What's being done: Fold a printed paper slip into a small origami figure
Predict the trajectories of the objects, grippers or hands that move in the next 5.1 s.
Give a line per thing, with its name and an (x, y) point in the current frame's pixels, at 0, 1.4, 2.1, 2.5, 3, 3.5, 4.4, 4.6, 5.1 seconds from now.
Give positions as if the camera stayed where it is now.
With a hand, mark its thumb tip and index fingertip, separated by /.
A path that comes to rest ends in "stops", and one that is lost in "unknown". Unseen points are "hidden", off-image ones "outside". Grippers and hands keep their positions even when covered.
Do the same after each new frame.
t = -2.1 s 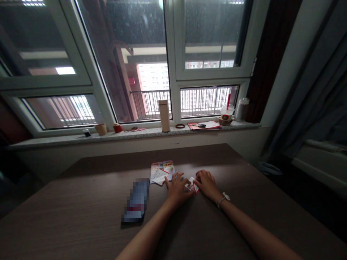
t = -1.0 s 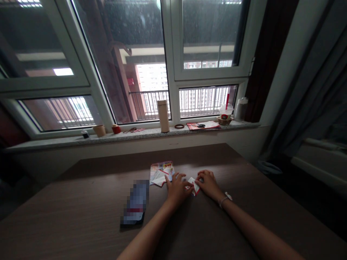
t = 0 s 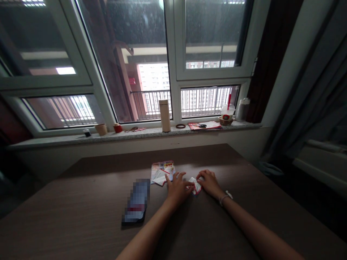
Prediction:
right hand: (199, 180)/(197, 179) (198, 184)/(196, 179) (198, 187)/(197, 181) (198, 190)/(197, 181) (197, 194)/(196, 181) (198, 191)/(197, 181) (196, 181)/(195, 180) stops

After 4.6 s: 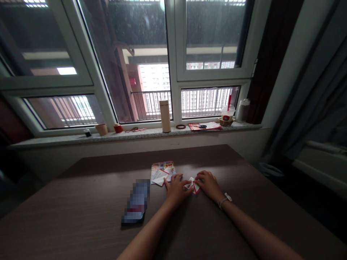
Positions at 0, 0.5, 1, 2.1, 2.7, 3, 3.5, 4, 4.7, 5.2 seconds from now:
right hand: (195, 180)/(195, 181) (195, 181)/(196, 181) (195, 181)/(196, 181) (197, 183)/(196, 183) (197, 183)/(197, 183) (197, 183)/(197, 183) (197, 183)/(197, 183) (198, 181)/(197, 182) (197, 185)/(197, 183) (197, 190)/(197, 182)

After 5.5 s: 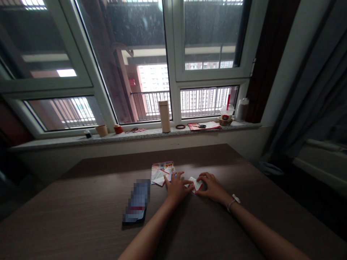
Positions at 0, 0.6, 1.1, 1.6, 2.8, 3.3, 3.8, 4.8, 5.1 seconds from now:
right hand: (196, 192)/(197, 182) (199, 189)/(198, 182) (198, 191)/(198, 183) (198, 186)/(200, 182) (198, 179)/(197, 180) (196, 185)/(195, 184) (197, 184)/(194, 183) (196, 187)/(195, 187) (196, 187)/(197, 189)

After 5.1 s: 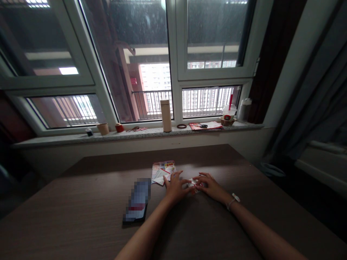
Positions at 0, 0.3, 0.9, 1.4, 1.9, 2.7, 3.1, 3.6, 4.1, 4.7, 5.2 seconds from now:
right hand: (197, 187)/(197, 189) (196, 186)/(199, 187) (197, 183)/(198, 181) (195, 185)/(195, 185) (198, 182)/(193, 179) (197, 183)/(193, 182) (197, 184)/(192, 182) (197, 184)/(192, 183) (196, 184)/(193, 184) stops

